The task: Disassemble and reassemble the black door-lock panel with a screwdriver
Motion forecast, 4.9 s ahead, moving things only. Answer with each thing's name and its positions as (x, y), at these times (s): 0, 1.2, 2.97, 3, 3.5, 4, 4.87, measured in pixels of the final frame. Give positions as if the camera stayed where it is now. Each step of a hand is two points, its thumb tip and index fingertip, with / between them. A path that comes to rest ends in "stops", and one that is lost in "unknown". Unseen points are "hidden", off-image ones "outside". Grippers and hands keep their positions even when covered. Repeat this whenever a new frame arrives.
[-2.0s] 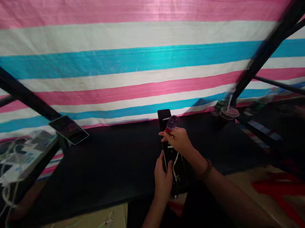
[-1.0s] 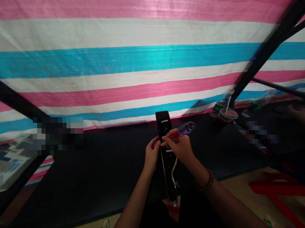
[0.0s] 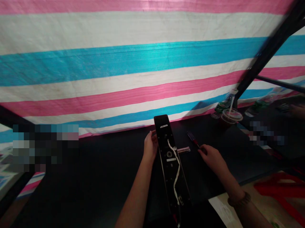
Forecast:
left hand: (152, 130)/(156, 131) (153, 128)/(163, 127) (156, 130)/(157, 128) (156, 130)/(156, 127) (158, 131)/(153, 125) (155, 129)/(158, 128) (154, 128)/(159, 128)
right hand: (200, 150)/(200, 152) (169, 122)/(157, 129) (167, 127)/(164, 129) (167, 127)/(164, 127) (166, 127)/(165, 122) stops

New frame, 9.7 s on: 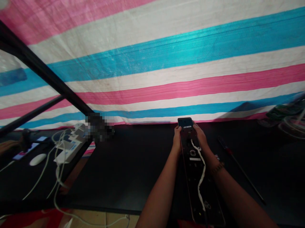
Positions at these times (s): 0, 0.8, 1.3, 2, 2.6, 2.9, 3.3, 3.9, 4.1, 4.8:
left hand: (181, 126)/(181, 126) (180, 126)/(178, 122) (181, 125)/(184, 124) (181, 125)/(185, 124) (181, 125)/(188, 127) stops

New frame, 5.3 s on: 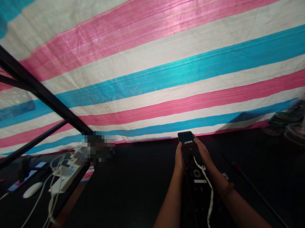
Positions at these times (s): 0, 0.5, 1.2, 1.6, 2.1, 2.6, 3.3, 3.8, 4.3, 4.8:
black door-lock panel with white cable: (200, 183) (200, 183) (200, 187) (199, 183) (200, 182) (202, 191) (202, 192) (204, 192) (204, 194) (205, 197)
screwdriver with purple and red handle: (243, 174) (243, 174) (243, 174) (243, 174) (243, 174) (243, 174) (245, 176) (239, 173) (213, 175) (191, 168)
left hand: (182, 140)/(190, 141) (180, 142)/(187, 142) (177, 143)/(181, 143) unknown
right hand: (193, 139)/(190, 133) (192, 139)/(189, 134) (194, 141)/(190, 143) (193, 140)/(190, 140) (193, 140)/(189, 139) (194, 144)/(192, 140) (241, 178)/(243, 175) (223, 176)/(218, 177) (204, 177)/(199, 178) (186, 173)/(186, 175)

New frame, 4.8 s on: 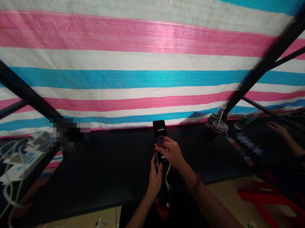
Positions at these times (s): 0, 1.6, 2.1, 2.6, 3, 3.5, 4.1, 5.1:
screwdriver with purple and red handle: (160, 144) (159, 144) (161, 145) (163, 144) (161, 148) (160, 145) (168, 144) (190, 148)
left hand: (161, 162)/(157, 154) (101, 132)/(97, 130) (93, 131)/(87, 125) (160, 153)/(161, 146) (158, 152)/(161, 147) (158, 153)/(159, 149) (158, 151)/(158, 149) (99, 120)/(93, 117)
right hand: (156, 146)/(156, 148) (157, 147)/(153, 146) (159, 148)/(154, 148) (161, 148)/(157, 147) (159, 149)/(157, 149) (160, 149)/(155, 149) (164, 147)/(160, 146) (181, 150)/(179, 149)

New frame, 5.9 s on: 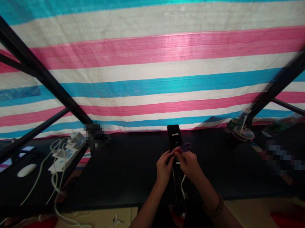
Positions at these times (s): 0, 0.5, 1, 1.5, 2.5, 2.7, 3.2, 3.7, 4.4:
screwdriver with purple and red handle: (180, 149) (169, 151) (174, 149) (177, 151) (177, 153) (181, 160) (172, 149) (179, 146) (180, 148)
right hand: (177, 153)/(173, 153) (171, 154)/(168, 156) (174, 154)/(169, 155) (173, 153)/(172, 155) (175, 156)/(170, 157) (176, 160)/(171, 157) (173, 154)/(168, 155) (175, 150)/(172, 152) (177, 152)/(171, 152)

